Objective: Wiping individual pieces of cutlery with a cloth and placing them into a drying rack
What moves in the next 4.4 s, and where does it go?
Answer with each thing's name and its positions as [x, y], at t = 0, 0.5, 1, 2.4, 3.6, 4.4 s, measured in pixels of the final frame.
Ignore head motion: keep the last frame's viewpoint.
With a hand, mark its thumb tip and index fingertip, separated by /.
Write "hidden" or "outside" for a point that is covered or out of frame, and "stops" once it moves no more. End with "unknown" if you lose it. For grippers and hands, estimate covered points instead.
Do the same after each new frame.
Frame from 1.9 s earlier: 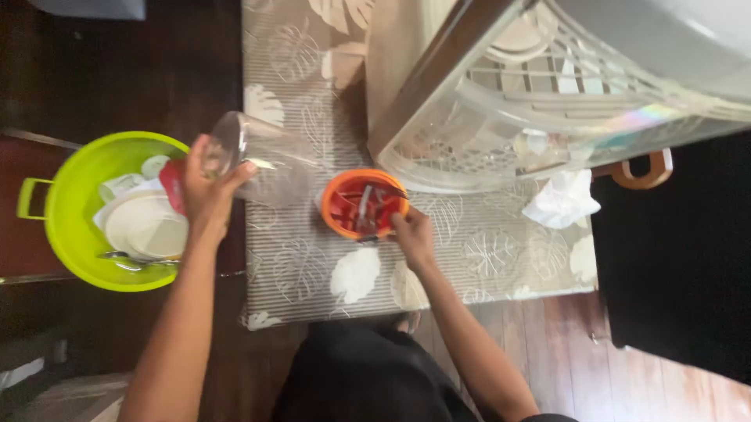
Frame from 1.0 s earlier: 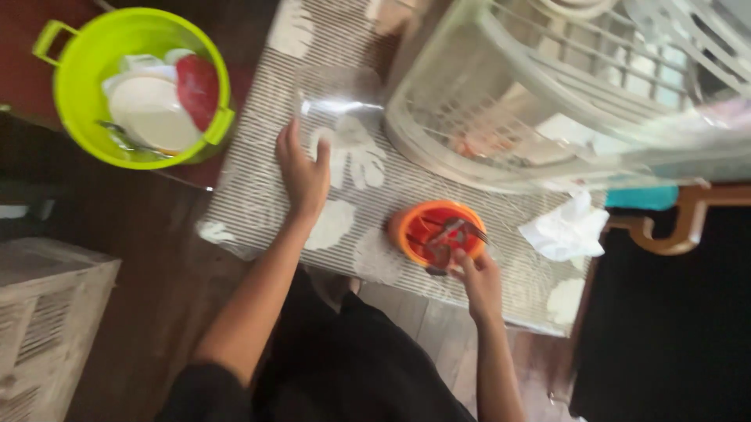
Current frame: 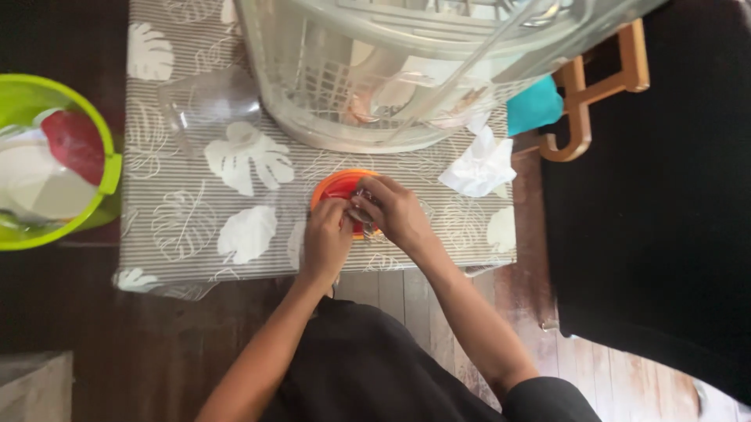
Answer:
bunch of silver cutlery: [365, 207] [396, 174] [467, 223] [416, 179] stops
yellow-handled spoon: hidden hidden [372, 235] [429, 206] [404, 160] [381, 226]
left hand: [349, 214]/[350, 208] [395, 182]/[392, 171] [461, 216]/[452, 205] [369, 229]/[373, 210] [408, 210]/[408, 194] [332, 266]/[330, 247]
right hand: [354, 202]/[355, 190] [405, 158]/[407, 153] [479, 180]/[472, 197] [423, 210]/[424, 200] [435, 77]/[440, 64] unknown

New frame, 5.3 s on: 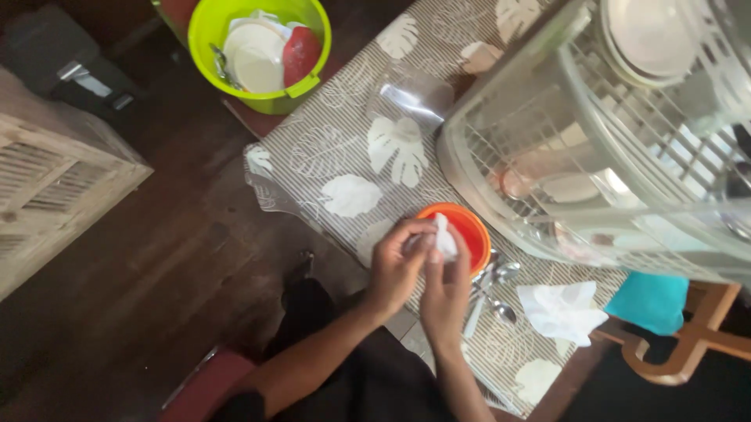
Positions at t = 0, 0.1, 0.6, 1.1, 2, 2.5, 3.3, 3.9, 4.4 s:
crumpled white wiping tissue: [445, 238] [403, 210] [299, 151] [267, 125] [266, 112] [273, 122] hidden hidden [357, 185]
cutlery bunch with yellow-handled fork: [225, 68] [225, 68] [225, 68] [256, 93] [267, 103] [263, 110] [215, 4] [201, 48] [281, 157]
slim metal teaspoon: hidden hidden hidden hidden hidden hidden [257, 70] [289, 97] [334, 135]
left hand: [428, 236]/[434, 229] [392, 209]/[398, 200] [254, 114]/[269, 108] [269, 116]/[269, 118] [267, 120]/[271, 122] [269, 121]/[267, 122] [211, 45]/[204, 58] [192, 87]/[192, 102] [246, 175]/[232, 172]
right hand: [430, 252]/[445, 225] [401, 226]/[410, 203] [311, 146]/[307, 137] [278, 125]/[274, 117] [274, 112]/[272, 108] [283, 123]/[281, 119] [264, 92]/[270, 91] [249, 78]/[250, 75] [354, 174]/[355, 173]

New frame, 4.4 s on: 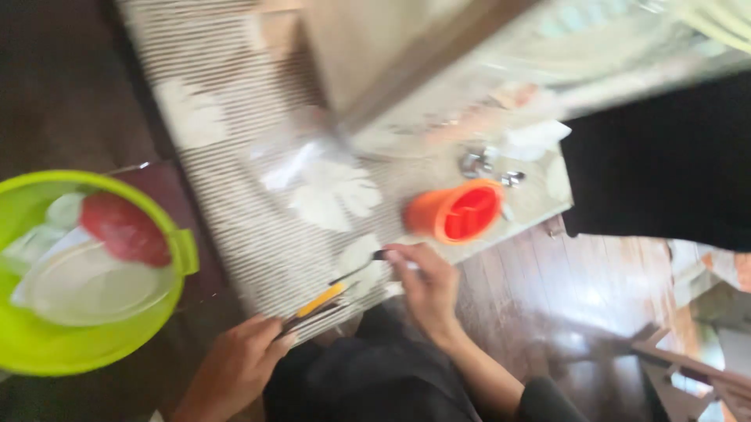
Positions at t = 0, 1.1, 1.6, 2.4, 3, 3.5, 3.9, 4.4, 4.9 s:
crumpled white wiping tissue: [405, 265] [580, 248] [602, 227] [579, 229] [572, 255] [588, 276] [573, 266] [589, 269] [583, 267]
cutlery bunch with yellow-handled fork: [312, 308] [589, 223] [585, 213] stops
slim metal teaspoon: [358, 268] [581, 237] [595, 227] stops
metal tablespoon: hidden hidden hidden [535, 236] [630, 257] [562, 261] [551, 298] [556, 292] [547, 286]
left hand: [292, 339]/[277, 348] [557, 239]/[550, 228] [541, 234]/[531, 217] [523, 248]/[525, 237] [644, 248]/[628, 231] [570, 257]/[573, 267] [561, 303]/[558, 310] [558, 293]/[562, 306] [541, 289]/[545, 300]
right hand: [391, 257]/[387, 250] [575, 218]/[574, 202] [615, 220]/[623, 203] [590, 232]/[600, 220] [572, 250]/[583, 238] [613, 268]/[622, 256] [566, 267]/[587, 248] [608, 251]/[579, 238] [606, 265]/[575, 234]

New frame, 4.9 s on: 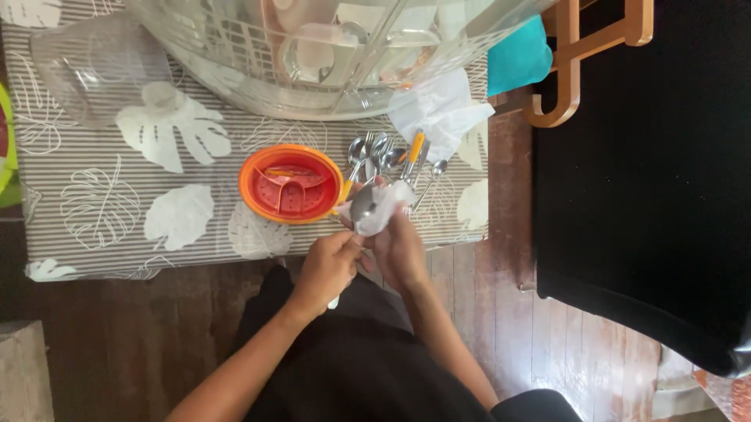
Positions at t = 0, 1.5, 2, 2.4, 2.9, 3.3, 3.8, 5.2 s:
crumpled white wiping tissue: [383, 206] [417, 208] [386, 183] [396, 171] [319, 168] [413, 169] [431, 144] [400, 188]
metal tablespoon: [354, 232] [360, 231] [336, 209] [329, 179] [283, 164] [296, 165] [290, 169] [290, 169]
metal tablespoon: hidden hidden hidden hidden hidden hidden [409, 162] [393, 229]
left hand: [363, 239]/[372, 251] [373, 247]/[380, 262] [354, 224]/[368, 235] [344, 197]/[354, 200] [298, 162]/[301, 143] [283, 160]/[286, 150] [277, 190]/[274, 176] [393, 231]/[401, 244]
right hand: [398, 200]/[376, 176] [376, 203]/[383, 196] [335, 193]/[349, 181] [356, 169]/[354, 151] [321, 170]/[308, 147] [387, 169]/[396, 158] [419, 152]/[428, 155] [393, 196]/[414, 170]

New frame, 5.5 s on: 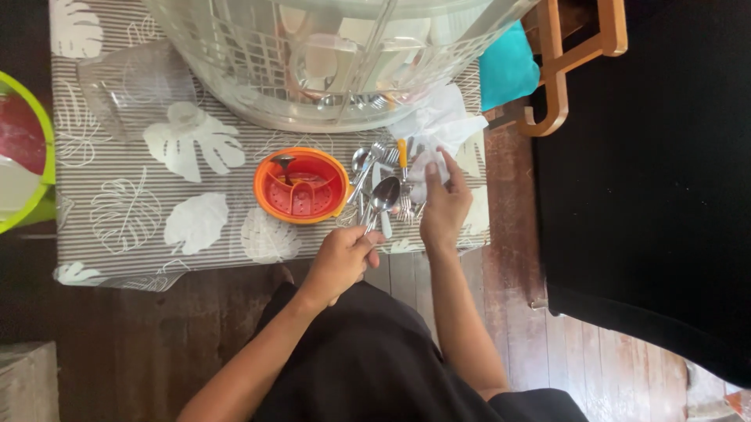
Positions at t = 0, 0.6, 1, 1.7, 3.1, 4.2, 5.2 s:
crumpled white wiping tissue: [427, 171] [392, 186] [417, 143] [370, 152] [430, 205] [387, 195] [394, 182]
metal tablespoon: [374, 217] [344, 213] [329, 156] [278, 165] stops
metal spoon: hidden hidden hidden hidden [376, 231] [366, 228] [364, 220]
left hand: [374, 231]/[385, 245] [348, 237]/[358, 247] [273, 201]/[265, 178] [305, 196]/[303, 181] [385, 234]/[381, 235] [370, 226]/[371, 228] [361, 231]/[364, 225]
right hand: [426, 167]/[434, 155] [381, 180]/[384, 166] [392, 137]/[405, 123] [356, 144]/[353, 136] [436, 205]/[438, 188] [404, 189]/[386, 191] [389, 192]/[387, 175]

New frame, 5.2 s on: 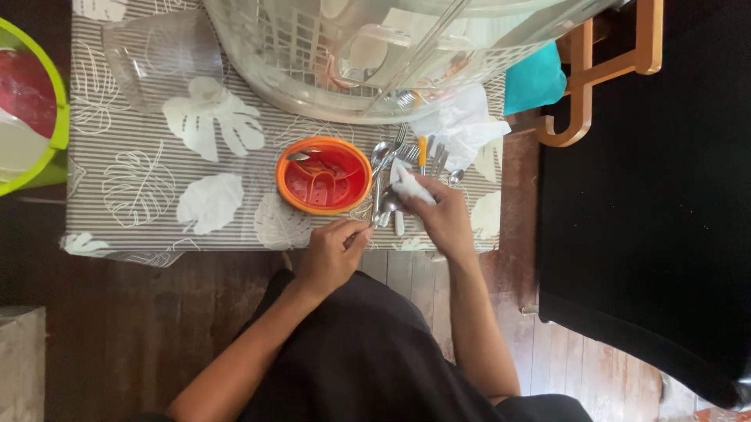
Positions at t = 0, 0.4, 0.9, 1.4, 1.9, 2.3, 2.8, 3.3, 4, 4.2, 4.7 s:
crumpled white wiping tissue: [410, 184] [396, 153] [364, 136] [390, 177] [383, 170] [406, 227] [412, 198] [396, 181] [377, 180] [316, 178] [368, 172]
metal spoon: [375, 220] [355, 159] [338, 147] [334, 149] [334, 149] [334, 149] [334, 149] [334, 149] hidden hidden hidden
metal spoon: hidden hidden hidden hidden [390, 192] [401, 213] [393, 216] [368, 210] [343, 177] [322, 165] [313, 161]
left hand: [370, 230]/[373, 225] [295, 169]/[288, 149] [304, 166]/[295, 145] [329, 217]/[332, 209] [347, 229]/[351, 223] [397, 201]/[400, 208] [398, 224]/[402, 242] [358, 229]/[364, 235] [344, 155]/[339, 116] [294, 157]/[294, 140] [281, 184]/[268, 163]
right hand: [404, 194]/[404, 176] [401, 155]/[389, 138] [375, 151]/[363, 121] [388, 185]/[389, 176] [373, 178]/[377, 180] [394, 235]/[392, 227] [403, 198]/[409, 183] [375, 193]/[384, 170] [374, 170]/[367, 161] [321, 179]/[308, 164] [374, 177]/[372, 159]

